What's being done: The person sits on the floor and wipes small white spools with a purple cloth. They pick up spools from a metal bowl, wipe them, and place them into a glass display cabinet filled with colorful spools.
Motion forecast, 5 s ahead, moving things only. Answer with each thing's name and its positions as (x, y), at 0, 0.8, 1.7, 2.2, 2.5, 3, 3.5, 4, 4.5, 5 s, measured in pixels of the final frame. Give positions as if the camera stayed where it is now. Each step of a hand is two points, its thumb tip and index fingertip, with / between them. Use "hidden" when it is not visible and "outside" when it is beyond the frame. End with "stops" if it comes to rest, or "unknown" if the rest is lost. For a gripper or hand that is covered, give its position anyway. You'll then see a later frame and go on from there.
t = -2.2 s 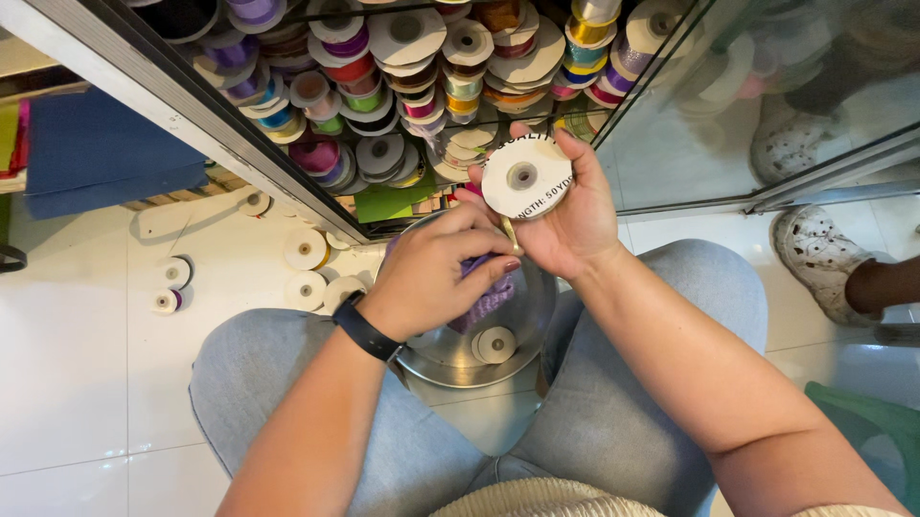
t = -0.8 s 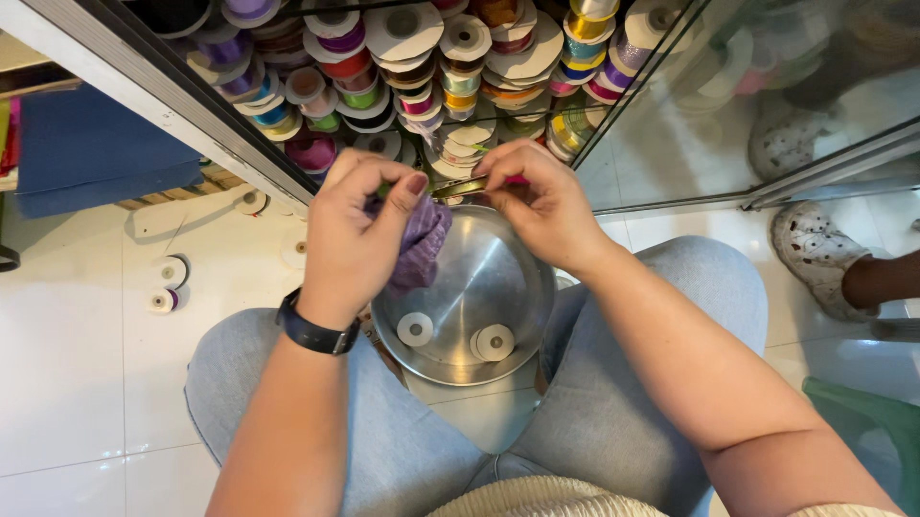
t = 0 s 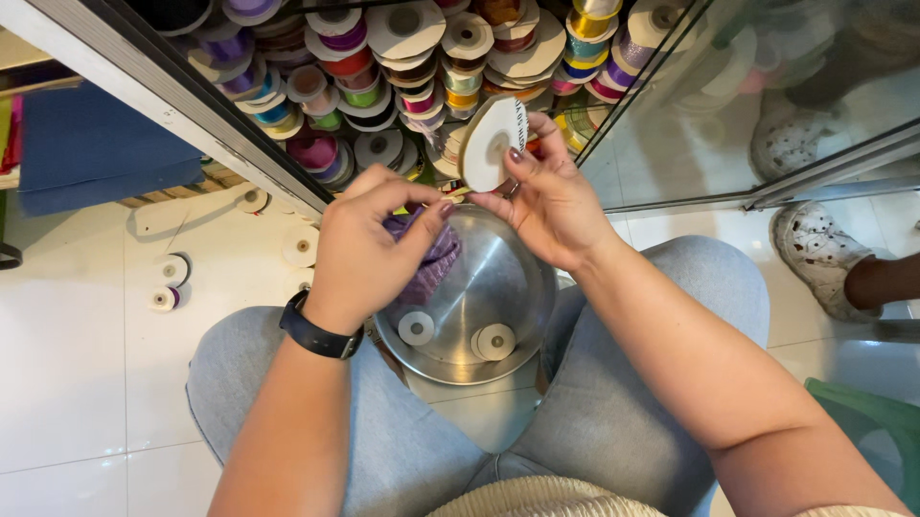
purple cloth: (428, 258) (419, 249) (439, 239) (448, 245) (454, 249) (444, 258) (425, 235) (462, 205) (436, 217) (399, 283)
printed white spool of gold ribbon: (494, 145) (467, 177) (467, 174) (466, 175) (465, 180) (471, 191) (467, 170) (458, 200) (451, 223) (424, 240)
left hand: (445, 214)/(445, 210) (446, 210)/(432, 194) (426, 196)/(450, 195) (444, 202)/(463, 209) (442, 210)/(459, 209) (443, 207)/(447, 193) (439, 203)/(450, 197) (458, 222)/(457, 200) (413, 215)/(430, 189) (366, 254)/(379, 236)
right hand: (516, 164)/(527, 132) (491, 191)/(488, 204) (496, 184)/(479, 197) (502, 187)/(477, 203) (497, 185)/(474, 196) (476, 199)/(491, 204) (489, 193)/(482, 130) (463, 225)/(454, 192) (445, 256)/(435, 213) (443, 261)/(436, 226)

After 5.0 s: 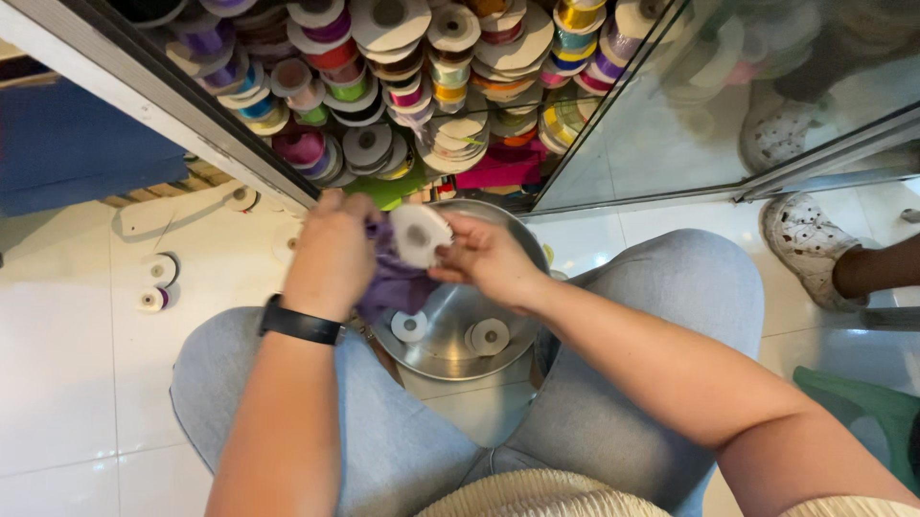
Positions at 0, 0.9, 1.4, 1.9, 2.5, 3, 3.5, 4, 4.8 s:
purple cloth: (394, 279) (398, 313) (395, 319) (403, 322) (408, 314) (412, 326) (349, 298) (359, 299) (359, 295)
printed white spool of gold ribbon: (420, 236) (366, 153) (369, 160) (411, 202) (396, 190) (372, 142) hidden hidden hidden
left hand: (361, 250)/(374, 232) (382, 289)/(391, 290) (378, 287)/(387, 288) (388, 285)/(392, 290) (384, 296)/(394, 298) (395, 292)/(405, 299) (407, 312)/(419, 312) (419, 309)/(430, 311) (416, 304)/(428, 302)
right hand: (438, 257)/(432, 221) (367, 156)/(396, 158) (371, 171)/(399, 161) (404, 217)/(423, 212) (390, 199)/(414, 199) (379, 154)/(404, 146) (356, 40)/(376, 35) (414, 66)/(377, 53) (408, 66)/(399, 56)

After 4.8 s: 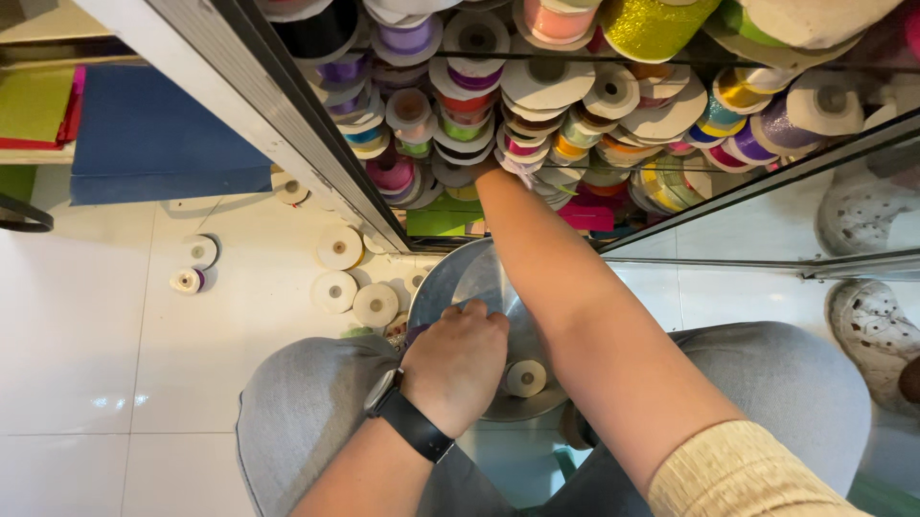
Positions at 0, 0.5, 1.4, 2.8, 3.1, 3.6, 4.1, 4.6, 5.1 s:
purple cloth: (417, 335) (486, 366) (426, 300) (436, 299) (426, 297) (555, 261) (519, 258) (548, 267) (526, 298)
white spool of dark red ribbon: hidden hidden (457, 349) hidden (489, 341) (601, 347) (622, 330) (615, 329) (610, 299)
pair of white ribbon spools: (525, 378) (525, 378) (512, 369) (502, 382) (483, 318) (575, 284) (584, 240) (585, 242) (592, 236)
left hand: (476, 353)/(489, 353) (478, 315)/(477, 318) (410, 296)/(410, 276) (428, 292)/(423, 270) (414, 264)/(399, 245) (527, 296)/(535, 279) (507, 282)/(524, 242) (536, 301)/(570, 277) (568, 319)/(550, 262)
right hand: (498, 92)/(484, 76) (457, 194)/(471, 187) (510, 391)/(506, 376) (497, 382)/(496, 382) (475, 336)/(460, 308) (563, 265)/(535, 227) (582, 242)/(548, 195) (586, 233)/(549, 227) (594, 217)/(567, 194)

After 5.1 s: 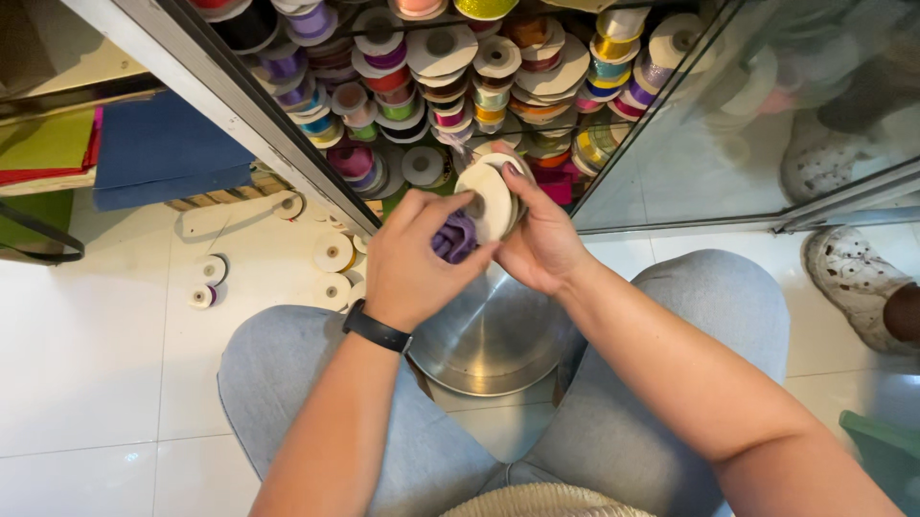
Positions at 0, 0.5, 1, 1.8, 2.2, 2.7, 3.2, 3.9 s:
purple cloth: (454, 237) (418, 281) (435, 248) (466, 215) (429, 292) (449, 230) (447, 235) (486, 218)
white spool of dark red ribbon: (483, 203) (463, 192) (469, 196) (496, 219) (463, 207) (424, 166) stops
pair of white ribbon spools: (505, 184) (510, 207) (505, 201) (508, 207) (514, 212) (530, 204) (527, 198) (509, 192)
left hand: (493, 252)/(469, 204) (421, 211)/(427, 205) (461, 232)/(454, 218) (462, 227)/(465, 207) (447, 213)/(445, 226) (427, 180)/(421, 194) (433, 169)/(429, 189) (517, 223)/(476, 178)
right hand: (511, 172)/(492, 159) (492, 192)/(481, 173) (484, 202)/(481, 162) (470, 219)/(487, 177) (484, 211)/(501, 180) (509, 194)/(529, 183) (551, 171)/(520, 168) (521, 185)/(502, 152)

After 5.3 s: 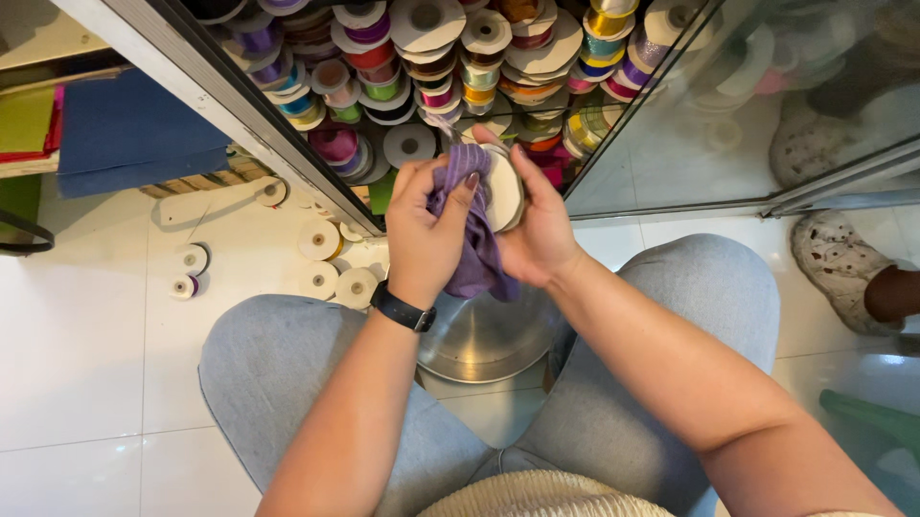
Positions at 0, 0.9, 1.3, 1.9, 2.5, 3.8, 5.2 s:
purple cloth: (473, 230) (461, 223) (484, 207) (431, 230) (455, 179) (464, 203) (504, 268)
pair of white ribbon spools: (500, 188) (494, 184) (499, 166) (490, 174) (484, 172) (473, 159) (478, 204)
left hand: (473, 185)/(466, 174) (453, 208)/(468, 178) (516, 220)/(492, 182) (432, 172)/(426, 165) (490, 205)/(492, 178) (493, 226)/(525, 208) (482, 201)/(471, 197)
right hand: (514, 159)/(475, 139) (517, 162)/(489, 135) (531, 148)/(499, 128) (532, 139)/(482, 149) (525, 154)/(473, 158) (525, 155)/(472, 162) (482, 189)/(491, 176)

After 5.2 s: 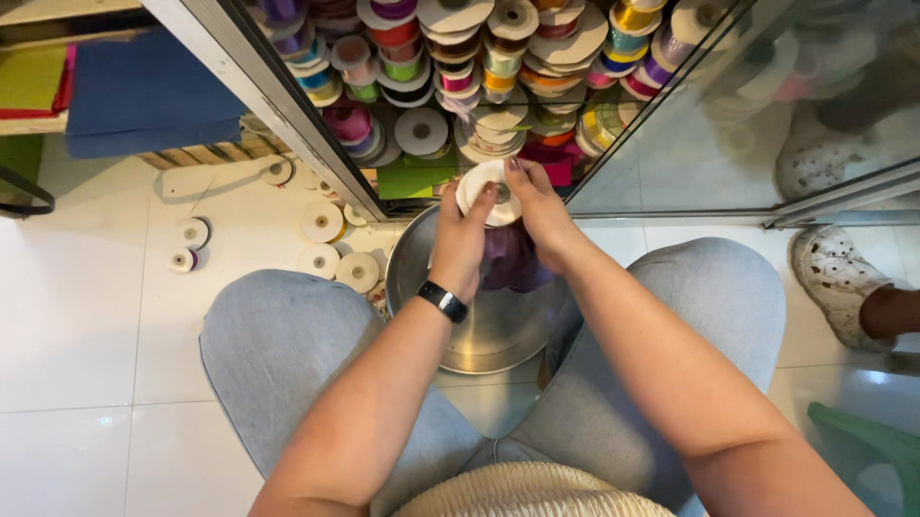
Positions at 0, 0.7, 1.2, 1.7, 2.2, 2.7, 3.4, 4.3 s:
purple cloth: (510, 258) (507, 267) (502, 281) (501, 282) (501, 284) (498, 290) stops
pair of white ribbon spools: (490, 192) (406, 120) (428, 130) (438, 139) (435, 131) (432, 127) (439, 128) hidden
left hand: (495, 189)/(484, 185) (422, 119)/(407, 123) (418, 129)/(408, 143) (441, 143)/(417, 142) (450, 156)/(426, 133) (448, 140)/(427, 126) (463, 141)/(436, 134) (456, 139)/(439, 132)
right hand: (495, 178)/(503, 166) (524, 281)/(490, 251) (521, 290)/(488, 266) (521, 292)/(488, 270) (522, 295)/(489, 272) stops

